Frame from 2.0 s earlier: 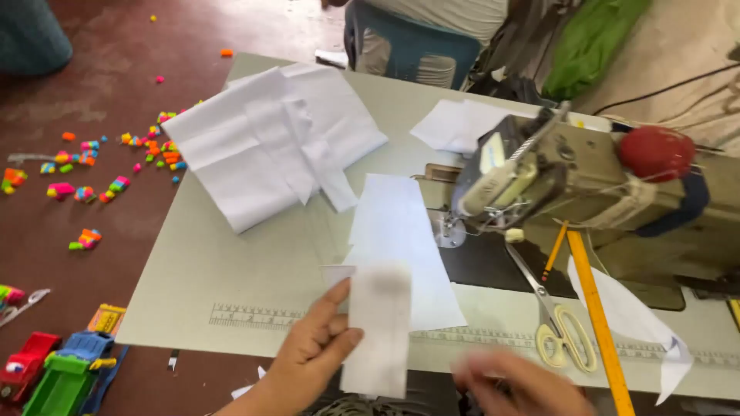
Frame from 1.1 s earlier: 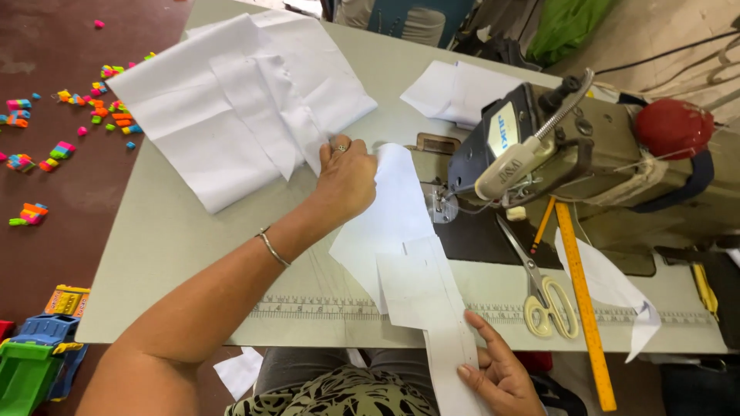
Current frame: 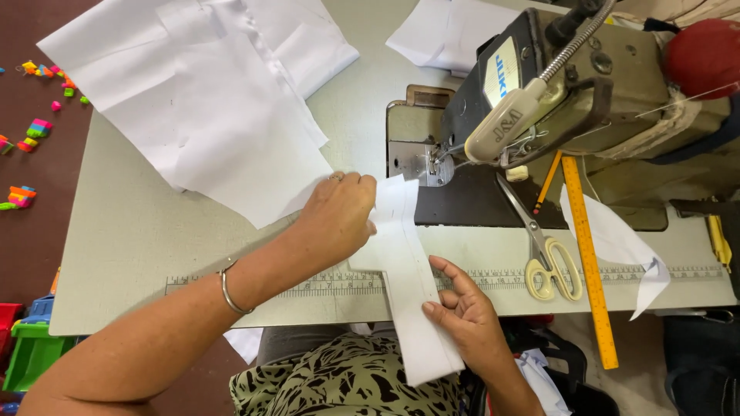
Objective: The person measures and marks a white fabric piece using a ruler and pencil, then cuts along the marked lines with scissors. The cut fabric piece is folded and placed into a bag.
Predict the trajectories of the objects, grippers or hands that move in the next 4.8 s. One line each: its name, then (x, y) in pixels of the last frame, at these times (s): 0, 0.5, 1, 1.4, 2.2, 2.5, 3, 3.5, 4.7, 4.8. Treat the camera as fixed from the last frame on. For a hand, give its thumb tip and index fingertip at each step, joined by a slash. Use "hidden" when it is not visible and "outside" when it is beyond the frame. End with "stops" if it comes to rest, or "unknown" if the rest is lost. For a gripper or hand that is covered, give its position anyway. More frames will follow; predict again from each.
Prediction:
long white fabric strip: (409, 283) (410, 236) (397, 212) (399, 239) (379, 153) (379, 139) (371, 125) stops
yellow-orange ruler: (590, 260) (590, 260) (590, 260) (590, 260) (590, 260) (590, 260) (595, 266) (593, 272) (297, 280) (295, 283)
left hand: (366, 225)/(363, 209) (374, 197)/(358, 191) (327, 98)/(321, 85) (327, 97)/(352, 62) (396, 164)/(385, 109) (423, 256)/(406, 186) (418, 285)/(415, 211) (447, 333)/(452, 306) (318, 261)/(324, 268) (314, 263)/(321, 270)
right hand: (426, 304)/(431, 258) (430, 344)/(457, 255) (453, 343)/(454, 339) (440, 332)/(433, 302) (433, 303)/(427, 285) (436, 296)/(426, 285) (599, 306)/(609, 288) (590, 315)/(598, 289) (547, 191)/(565, 186) (541, 181)/(561, 176)

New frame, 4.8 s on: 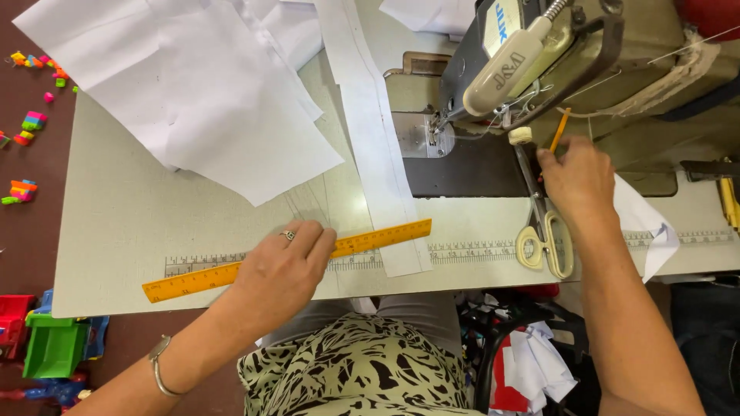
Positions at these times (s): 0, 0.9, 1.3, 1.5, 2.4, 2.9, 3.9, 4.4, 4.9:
long white fabric strip: (365, 98) (365, 98) (365, 98) (365, 98) (365, 98) (365, 98) (365, 98) (365, 98) (375, 115)
yellow-orange ruler: (289, 260) (286, 261) (287, 259) (288, 258) (287, 259) (287, 259) (288, 257) (287, 257) (269, 224)
yellow pencil: (555, 141) (543, 251) (501, 286) (482, 281) (490, 282) (460, 287) (448, 287) (465, 288) (446, 322)
left hand: (309, 241)/(317, 247) (328, 250)/(329, 238) (329, 252)/(335, 236) (329, 249)/(333, 236) (312, 250)/(334, 235) (320, 250)/(333, 236) (317, 244)/(332, 236) (318, 246)/(331, 237) (312, 210)/(317, 198)
right hand: (543, 149)/(564, 143) (534, 271)/(531, 245) (470, 268)/(460, 252) (456, 267)/(446, 252) (458, 265)/(454, 251) (431, 270)/(423, 265) (420, 268)/(414, 261) (435, 275)/(421, 265) (414, 298)/(411, 291)

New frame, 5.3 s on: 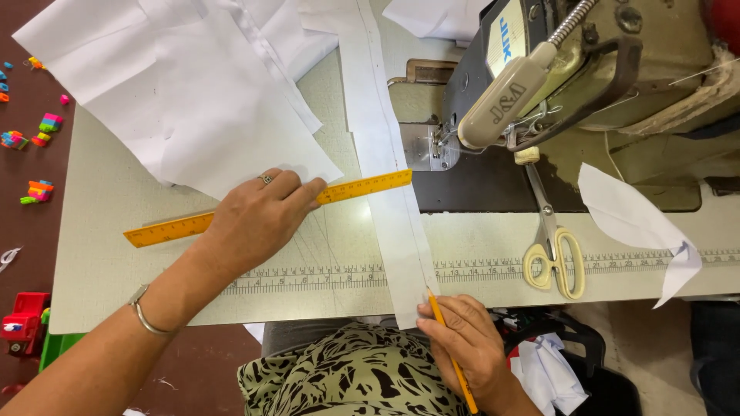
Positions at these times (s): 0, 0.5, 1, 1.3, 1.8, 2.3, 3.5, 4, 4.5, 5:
long white fabric strip: (377, 144) (378, 142) (378, 142) (378, 142) (378, 142) (378, 142) (377, 133) (375, 164) stops
yellow-orange ruler: (271, 208) (275, 196) (273, 196) (275, 195) (276, 194) (279, 193) (270, 180) (264, 165) stops
yellow pencil: (453, 356) (453, 354) (451, 352) (452, 351) (501, 330) (446, 210) (420, 277) (423, 305) (424, 304) (433, 178)
left hand: (313, 196)/(316, 184) (312, 185)/(318, 176) (313, 186)/(318, 174) (314, 181)/(318, 175) (313, 180)/(321, 172) (317, 190)/(325, 174) (310, 171)/(315, 156) (306, 155)/(311, 142) stops
right hand: (429, 325)/(419, 323) (430, 322)/(419, 320) (430, 322)/(419, 320) (430, 322)/(419, 320) (464, 297)/(446, 293) (411, 191)/(406, 188) (405, 260)/(395, 239) (410, 280)/(395, 266) (408, 278)/(396, 265) (401, 165)/(396, 158)

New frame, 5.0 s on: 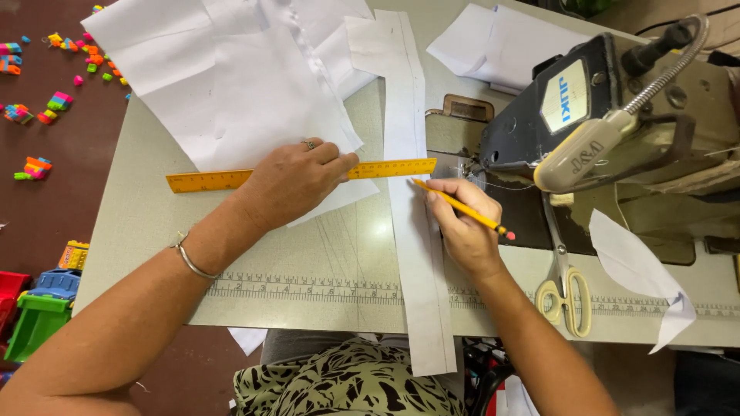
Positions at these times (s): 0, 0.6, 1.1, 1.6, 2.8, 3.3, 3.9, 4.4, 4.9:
long white fabric strip: (408, 187) (408, 187) (411, 185) (407, 132) (408, 142) stops
yellow-orange ruler: (303, 174) (302, 175) (323, 181) (384, 219) stops
yellow pencil: (462, 208) (453, 204) (444, 291) (425, 242) (441, 287) (454, 338) (432, 352) stops
left hand: (343, 174)/(350, 159) (342, 174)/(349, 159) (333, 155)/(354, 123) (384, 198)/(385, 168) (393, 246)/(390, 159) stops
right hand: (433, 191)/(429, 185) (427, 185)/(422, 182) (413, 296)/(414, 258) (395, 239)/(399, 205) (408, 286)/(418, 244) (423, 311)/(415, 306) (408, 319)/(406, 317) stops

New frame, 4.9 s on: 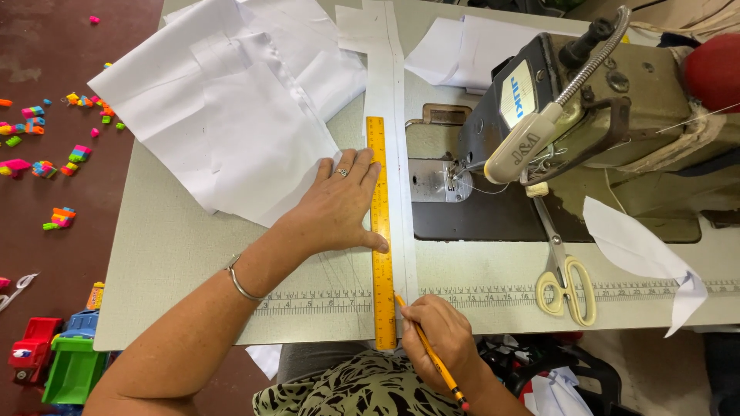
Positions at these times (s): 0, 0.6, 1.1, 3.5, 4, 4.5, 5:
yellow-orange ruler: (380, 231) (382, 231) (380, 231) (621, 276) (614, 265) (607, 241) (609, 253)
yellow pencil: (431, 351) (427, 186) (414, 162) (696, 393) (650, 294) (591, 224) (583, 230)
left hand: (391, 249)/(376, 164) (389, 250)/(376, 168) (391, 251)/(375, 169) (512, 88)/(515, 74) unknown
right hand: (408, 319)/(406, 317) (408, 176)/(404, 166) (397, 153)/(394, 144) (644, 370)/(642, 356) (637, 296)/(655, 293) (600, 243)/(598, 215) (574, 277)/(579, 252)

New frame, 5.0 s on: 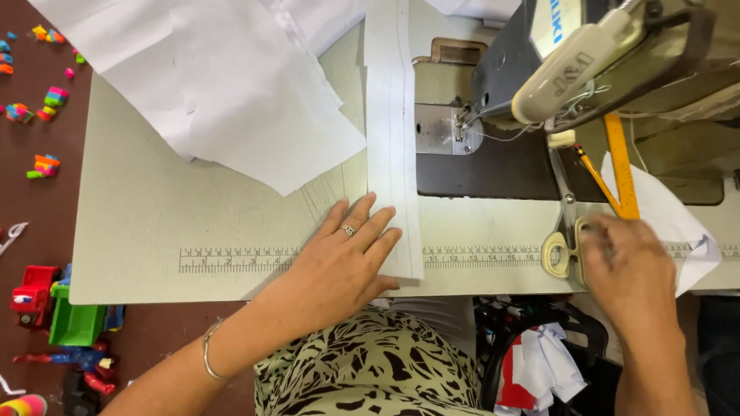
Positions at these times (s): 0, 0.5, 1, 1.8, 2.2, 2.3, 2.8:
long white fabric strip: (391, 87) (390, 103) (326, 219) (287, 241) stops
cream-handled scissors: (570, 214) (576, 226) (492, 294) (433, 295) (429, 297) stops
left hand: (399, 285)/(396, 229) (434, 241)/(412, 164) (326, 305)/(333, 249) (285, 308)/(301, 261) (284, 308)/(300, 261) (286, 308)/(302, 263) (285, 309)/(297, 268)
right hand: (583, 237)/(592, 211) (584, 259)/(582, 221) (514, 325)/(493, 290) (458, 328)/(440, 296) (453, 333)/(435, 298) stops

